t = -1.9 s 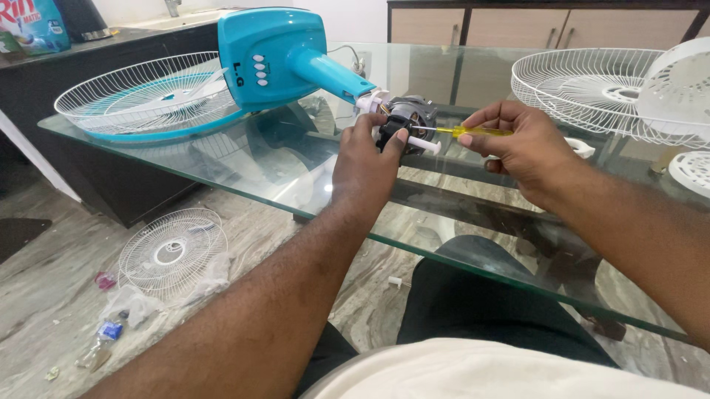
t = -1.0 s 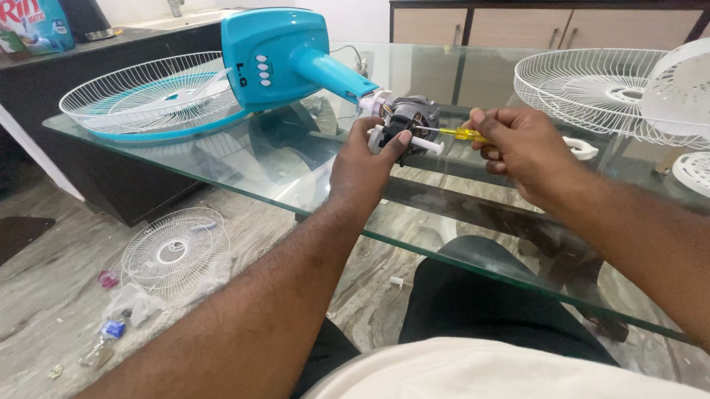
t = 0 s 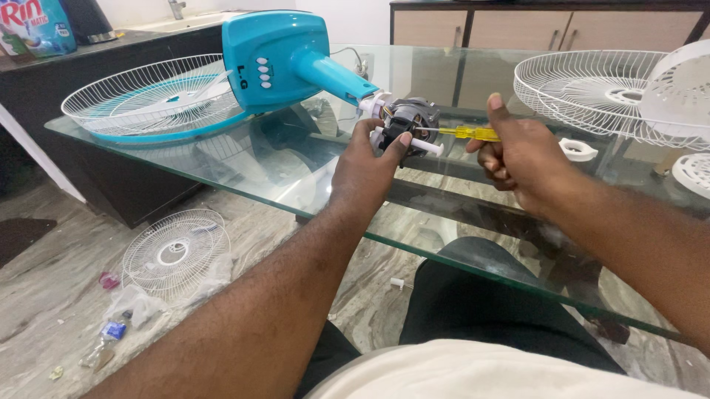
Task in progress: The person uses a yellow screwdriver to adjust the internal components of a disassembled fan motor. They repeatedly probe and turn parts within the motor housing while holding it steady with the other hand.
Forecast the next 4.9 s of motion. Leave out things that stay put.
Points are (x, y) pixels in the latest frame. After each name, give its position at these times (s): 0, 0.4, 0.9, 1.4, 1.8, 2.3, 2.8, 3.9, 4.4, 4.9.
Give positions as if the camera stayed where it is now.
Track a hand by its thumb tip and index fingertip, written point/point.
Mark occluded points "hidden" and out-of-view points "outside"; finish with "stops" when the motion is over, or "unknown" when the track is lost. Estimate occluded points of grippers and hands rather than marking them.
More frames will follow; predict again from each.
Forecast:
yellow screwdriver: (464, 133) (464, 135) (463, 133) (462, 129) (463, 134) (491, 141) (452, 128) (443, 117) (438, 118) (445, 119)
left hand: (407, 138)/(380, 126) (409, 138)/(381, 125) (408, 137)/(379, 123) (409, 138)/(380, 126) (407, 138)/(376, 125) (408, 137)/(374, 128) (400, 136)/(375, 131) (394, 133)/(376, 130) stops
right hand: (489, 98)/(466, 142) (473, 117)/(472, 138) (472, 111)/(462, 140) (472, 121)/(479, 127) (474, 118)/(468, 135) (487, 101)/(481, 126) (410, 153)/(424, 135) (416, 127)/(421, 132) (414, 131)/(420, 134) (421, 132)/(426, 130)

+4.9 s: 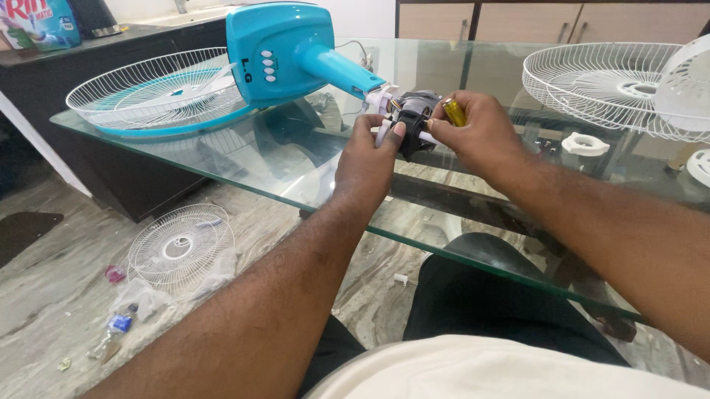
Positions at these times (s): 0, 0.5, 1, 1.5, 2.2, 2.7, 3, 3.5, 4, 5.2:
yellow screwdriver: (454, 113) (509, 77) (576, 111) (564, 121) (563, 120) (483, 121) (441, 134) (442, 131) (446, 126) (544, 114)
black gearbox cover with white shaft and gear: (424, 135) (424, 135) (424, 135) (424, 135) (424, 135) (429, 137) (421, 133) (421, 130) (425, 126) (507, 144)
small metal screw: (426, 123) (471, 101) (549, 136) (541, 141) (538, 143) hidden hidden hidden hidden hidden
left hand: (401, 127)/(382, 123) (420, 135)/(386, 123) (420, 144)/(385, 124) (420, 145)/(385, 123) (420, 143)/(386, 123) (393, 127)/(382, 123) (392, 129)/(383, 122) (397, 129)/(385, 123) (398, 128)/(387, 124) (405, 130)/(385, 125)
right hand: (429, 126)/(434, 124) (480, 104)/(488, 101) (550, 137)/(554, 129) (547, 141)/(547, 139) (539, 141)/(542, 136) (441, 144)/(452, 128) (406, 158)/(430, 132) (407, 150)/(429, 124) (414, 148)/(434, 124) (510, 147)/(521, 137)

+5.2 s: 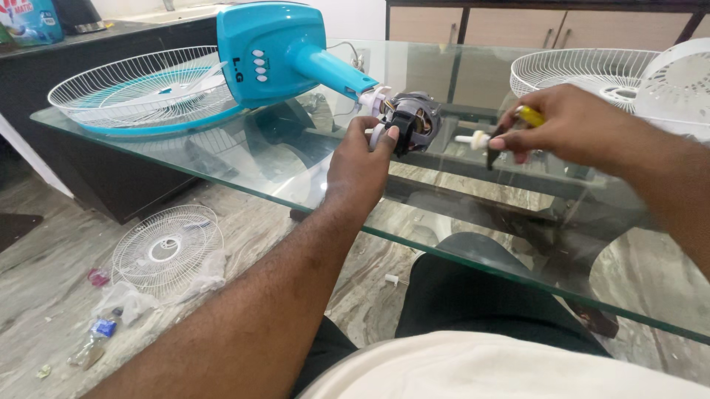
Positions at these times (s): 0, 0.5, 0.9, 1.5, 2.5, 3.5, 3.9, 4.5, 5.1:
yellow screwdriver: (530, 115) (677, 102) (660, 113) (673, 96) (466, 99) (458, 112) (454, 117) (454, 125) (455, 125)
fan motor on blue stand: (409, 121) (409, 120) (408, 121) (409, 121) (400, 125) stops
black gearbox cover with white shaft and gear: (493, 145) (630, 144) stops
left hand: (395, 131)/(375, 126) (392, 129)/(374, 124) (391, 131)/(374, 127) (410, 145)/(375, 125) (399, 149)/(364, 122) (384, 149)/(363, 117) (394, 141)/(364, 119) (391, 142)/(374, 121) (382, 148)/(373, 120)
right hand: (498, 148)/(508, 138) (627, 133)/(637, 135) (623, 134)/(655, 154) (640, 113)/(664, 120) (512, 57)/(475, 92) (473, 110)/(462, 121) (465, 118)/(443, 125) stops

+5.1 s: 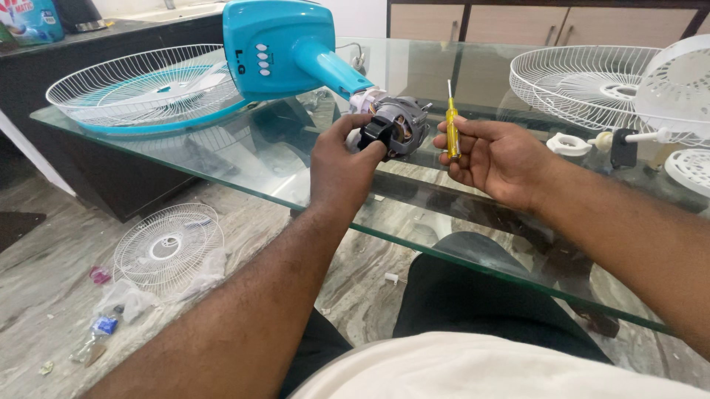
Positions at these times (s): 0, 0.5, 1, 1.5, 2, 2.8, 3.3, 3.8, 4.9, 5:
yellow screwdriver: (453, 124) (458, 123) (491, 116) (475, 118) (474, 122) (468, 131) (469, 130) (486, 121) (499, 118) (499, 118)
fan motor on blue stand: (395, 125) (415, 128) (415, 129) (414, 127) (415, 128) (412, 128) (426, 128) (435, 129) (448, 126) (446, 127)
left hand: (379, 147)/(370, 118) (414, 152)/(392, 127) (320, 113)/(336, 120) (421, 160)/(386, 128) (415, 162)/(383, 122) (412, 159)/(388, 132) (438, 155)/(401, 134) (418, 148)/(398, 135) (405, 153)/(399, 142) (413, 156)/(405, 145)
right hand: (461, 118)/(442, 129) (462, 115)/(452, 127) (496, 107)/(482, 114) (472, 119)/(463, 121) (466, 119)/(458, 124) (427, 163)/(451, 120) (428, 159)/(452, 126) (442, 162)/(453, 121) (459, 158)/(473, 115) (459, 160)/(470, 120)

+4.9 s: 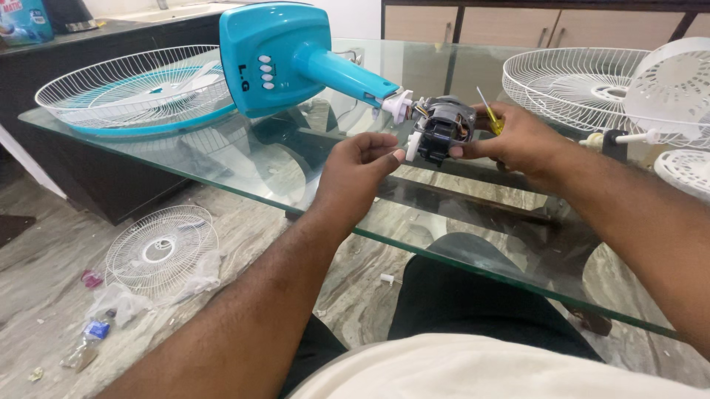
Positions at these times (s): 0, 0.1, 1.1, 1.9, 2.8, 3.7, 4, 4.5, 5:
yellow screwdriver: (494, 120) (493, 120) (503, 116) (496, 125) (482, 126) (488, 123) (487, 123) (487, 122) (479, 131)
fan motor on blue stand: (443, 127) (441, 128) (443, 126) (440, 129) (434, 129) (440, 128) (436, 128) (434, 129) (426, 129)
left hand: (401, 155)/(394, 144) (408, 158)/(401, 146) (406, 151)/(400, 146) (409, 132)/(397, 145) (408, 130)/(394, 146) (413, 126)/(403, 159) (410, 122)/(407, 154) (408, 126)/(404, 159) (397, 127)/(393, 161)
right hand: (453, 159)/(468, 117) (454, 161)/(464, 121) (458, 143)/(465, 128) (451, 159)/(463, 123) (437, 162)/(454, 127) (445, 158)/(454, 121) (441, 160)/(449, 123) (442, 161)/(449, 123) (432, 162)/(448, 121)

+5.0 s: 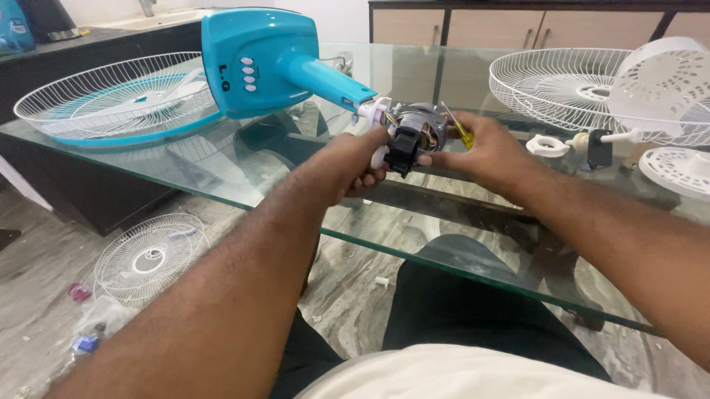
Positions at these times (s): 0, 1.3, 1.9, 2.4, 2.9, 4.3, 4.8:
yellow screwdriver: (465, 135) (414, 173) (424, 171) (413, 175) (405, 171) (396, 169) (400, 169)
fan motor on blue stand: (415, 134) (392, 136) (394, 138) (391, 139) (391, 137) (397, 136) (399, 137)
left hand: (385, 133)/(382, 166) (362, 130)/(362, 156) (358, 136)/(362, 153) (359, 135)/(368, 156) (356, 135)/(365, 157) (366, 143)/(370, 161) (366, 143)/(372, 156)
right hand: (420, 167)/(436, 126) (409, 187)/(408, 171) (422, 185)/(416, 182) (406, 186)/(406, 174) (396, 183)/(402, 170) (404, 170)/(406, 184) (401, 177)/(406, 169)

